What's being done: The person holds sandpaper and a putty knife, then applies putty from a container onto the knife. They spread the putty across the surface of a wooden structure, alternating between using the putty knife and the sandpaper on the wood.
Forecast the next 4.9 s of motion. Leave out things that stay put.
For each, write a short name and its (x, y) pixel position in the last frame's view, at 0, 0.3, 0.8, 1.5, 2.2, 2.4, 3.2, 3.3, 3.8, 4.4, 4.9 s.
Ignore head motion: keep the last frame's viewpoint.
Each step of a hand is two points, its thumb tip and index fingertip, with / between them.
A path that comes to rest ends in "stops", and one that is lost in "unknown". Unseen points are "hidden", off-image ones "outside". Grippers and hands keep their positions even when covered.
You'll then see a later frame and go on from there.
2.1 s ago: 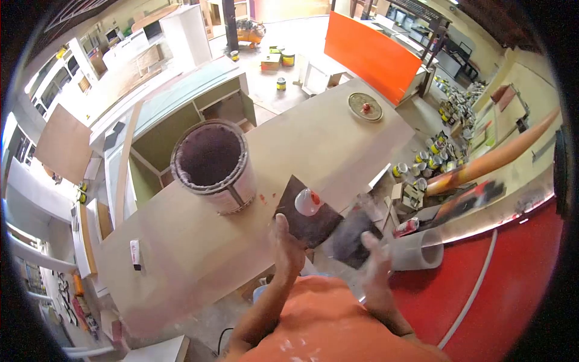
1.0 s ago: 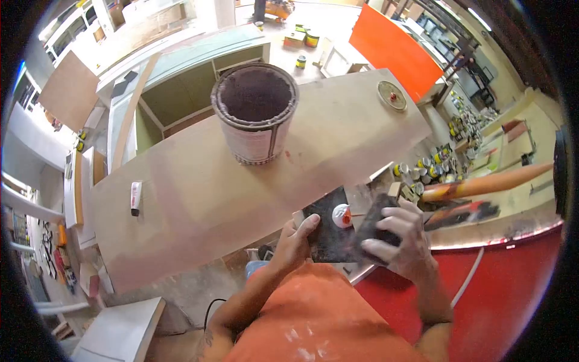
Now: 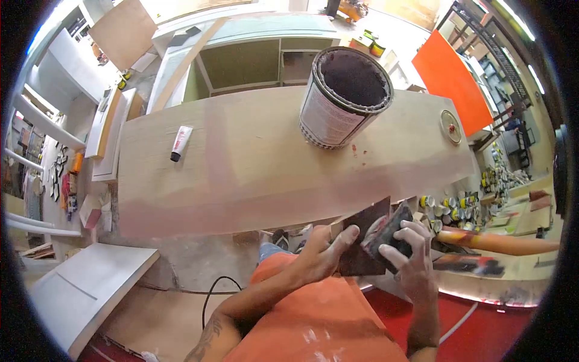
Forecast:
wide metal scraper with wooden grip: (360, 241) (391, 250) (426, 242) (425, 261) (444, 246) (444, 246) (440, 259) (438, 267) (444, 255) (429, 260) (430, 238)
dark flat putty spreader: (392, 237) (415, 245) (427, 269) (451, 244) (472, 253) (470, 263) (459, 274) (453, 278) (438, 293) (465, 291) (452, 254)
left hand: (354, 229)/(363, 227) (382, 231)/(391, 227) (410, 229)/(415, 224) (425, 257)/(427, 248) (448, 228)/(445, 234) (448, 233)/(445, 238) (441, 252)/(438, 252) (443, 253)/(441, 254) (439, 244)/(436, 252) (428, 242)/(430, 250) (433, 225)/(432, 231)
right hand: (386, 262)/(382, 255) (396, 258)/(412, 251) (438, 274)/(437, 265) (459, 251)/(455, 248) (461, 267)/(471, 254) (459, 284)/(463, 269) (448, 295)/(455, 288) (439, 294)/(448, 291) (451, 296)/(453, 289) (462, 280)/(467, 278) (448, 277)/(452, 262)

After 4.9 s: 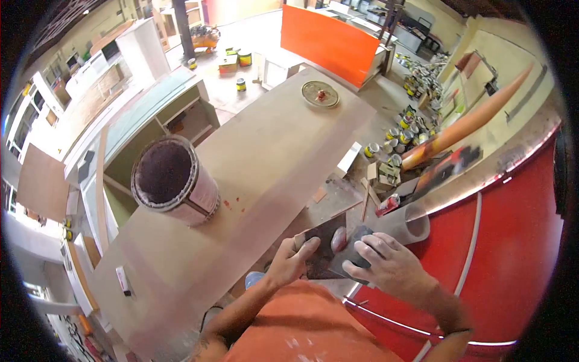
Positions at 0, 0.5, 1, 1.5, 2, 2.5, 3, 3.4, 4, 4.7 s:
wide metal scraper with wooden grip: (324, 248) (309, 243) (313, 243) (338, 223) (337, 248) (323, 252) (313, 249) (314, 248) (321, 218) (321, 252)
dark flat putty spreader: (354, 253) (344, 243) (344, 231) (363, 236) (357, 243) (353, 237) (345, 236) (345, 257) (358, 247) (347, 233)
left hand: (315, 238)/(325, 237) (301, 238)/(310, 234) (297, 226)/(308, 226) (327, 230)/(330, 217) (318, 232)/(328, 229) (312, 244)/(321, 238) (306, 244)/(309, 230) (304, 237)/(314, 231) (300, 220)/(306, 206) (303, 238)/(315, 235)
right hand: (368, 274)/(356, 263) (350, 268)/(335, 253) (341, 244)/(345, 228) (380, 232)/(381, 219) (373, 235)/(374, 221) (369, 265)/(359, 254) (358, 260)/(346, 250) (344, 274)/(340, 266) (374, 248)/(384, 229) (343, 249)/(344, 235)

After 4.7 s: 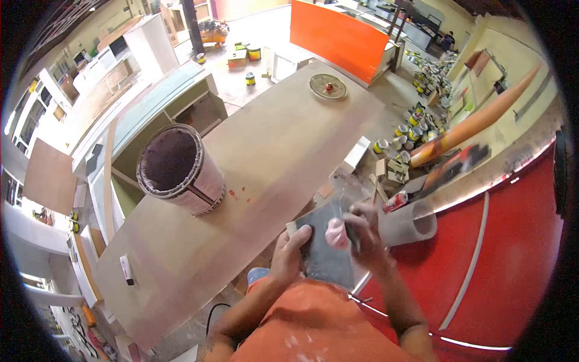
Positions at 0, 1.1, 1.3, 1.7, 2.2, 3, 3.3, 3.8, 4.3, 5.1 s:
wide metal scraper with wooden grip: (324, 243) (310, 249) (311, 252) (324, 250) (335, 240) (323, 237) (327, 246) (325, 240) (318, 237) (253, 248)
dark flat putty spreader: (351, 224) (336, 232) (337, 237) (348, 227) (359, 223) (413, 224) (353, 218) (359, 196) (344, 238) (320, 134)
left hand: (306, 227)/(318, 225) (296, 242)/(303, 235) (296, 244)/(305, 239) (300, 234)/(313, 227) (312, 227)/(321, 222) (307, 228)/(315, 222) (310, 230)/(317, 227) (303, 225)/(311, 220) (309, 257)/(323, 233) (234, 246)/(237, 249)
right hand: (347, 240)/(348, 225) (354, 258)/(339, 246) (350, 259)/(335, 249) (350, 236)/(348, 224) (380, 234)/(364, 226) (401, 223)/(412, 205) (355, 234)/(358, 223) (364, 214)/(369, 200) (364, 238)/(354, 224) (327, 139)/(325, 134)

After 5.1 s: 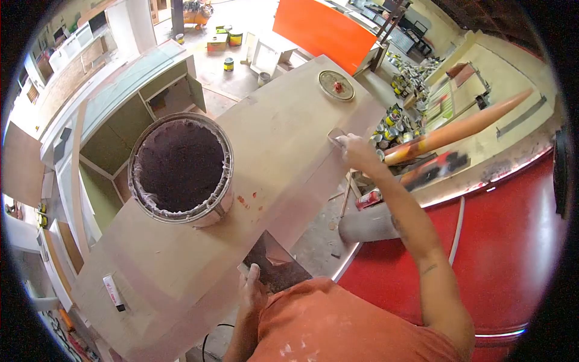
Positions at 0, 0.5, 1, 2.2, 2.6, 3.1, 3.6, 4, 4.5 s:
wide metal scraper with wooden grip: (274, 264) (271, 260) (265, 255) (266, 260) (281, 252) (296, 263) (256, 263) (252, 262) (328, 274)
dark flat putty spreader: (337, 138) (330, 142) (295, 204) (298, 177) (318, 222) (354, 136) (303, 184) (286, 218) (318, 227)
left hand: (253, 264)/(255, 266) (251, 259)/(258, 254) (241, 249)/(252, 242) (240, 258)/(249, 249) (255, 245)/(269, 234) (267, 256)/(272, 244) (230, 259)/(239, 245) (223, 257)/(238, 241) (301, 259)/(309, 247)
right hand: (345, 143)/(342, 137) (337, 155)/(332, 145) (310, 215)/(303, 199) (309, 186)/(298, 173) (317, 243)/(308, 224) (356, 149)/(351, 132) (304, 193)/(308, 177) (301, 230)/(292, 213) (329, 242)/(327, 231)

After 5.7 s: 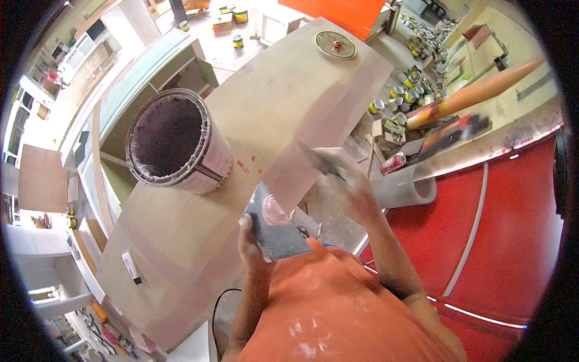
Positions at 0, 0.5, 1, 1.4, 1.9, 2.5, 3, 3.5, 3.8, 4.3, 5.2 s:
wide metal scraper with wooden grip: (274, 226) (313, 241) (251, 246) (257, 228) (305, 208) (335, 213) (350, 202) (388, 152) (299, 114) (285, 83) (281, 84)
dark flat putty spreader: (319, 161) (342, 140) (315, 128) (290, 183) (361, 174) (378, 177) (377, 178) (401, 174) (408, 100) (371, 63) (348, 77)
left hand: (243, 216)/(258, 205) (281, 230)/(292, 215) (215, 241)/(234, 225) (222, 218)/(240, 205) (263, 195)/(283, 186) (330, 219)/(330, 192) (329, 176)/(342, 173) (367, 177)/(395, 140) (294, 130)/(300, 120) (267, 78)/(269, 82) (265, 78)/(268, 80)
right hand: (319, 181)/(313, 166) (343, 143)/(336, 128) (318, 139)/(317, 121) (305, 199)/(290, 175) (364, 192)/(367, 174) (390, 185)/(390, 174) (356, 196)/(371, 174) (410, 179)/(401, 161) (410, 106)/(409, 94) (377, 71)/(374, 66) (358, 84)/(354, 78)

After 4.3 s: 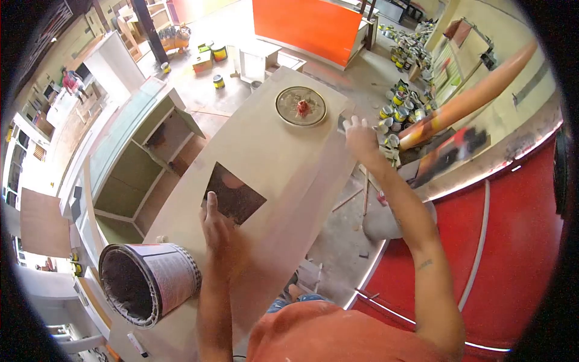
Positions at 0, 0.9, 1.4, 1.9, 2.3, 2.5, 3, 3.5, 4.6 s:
wide metal scraper with wooden grip: (233, 194) (231, 194) (239, 207) (286, 269) (234, 236) (234, 236) (232, 239) (320, 290) (243, 187)
dark flat putty spreader: (345, 124) (313, 160) (321, 181) (347, 161) (339, 120) (322, 141) (312, 197) (354, 244) (353, 105)
left hand: (211, 196)/(217, 193) (210, 193)/(217, 188) (218, 207)/(227, 196) (251, 257)/(269, 240) (215, 228)/(223, 214) (216, 227)/(225, 215) (212, 233)/(223, 218) (290, 284)/(302, 257) (222, 182)/(230, 177)
right hand: (353, 135)/(350, 127) (327, 168)/(321, 160) (325, 207)/(311, 187) (353, 172)/(343, 155) (349, 124)/(338, 115) (333, 148)/(321, 137) (319, 205)/(300, 193) (363, 248)/(364, 233) (363, 110)/(362, 106)

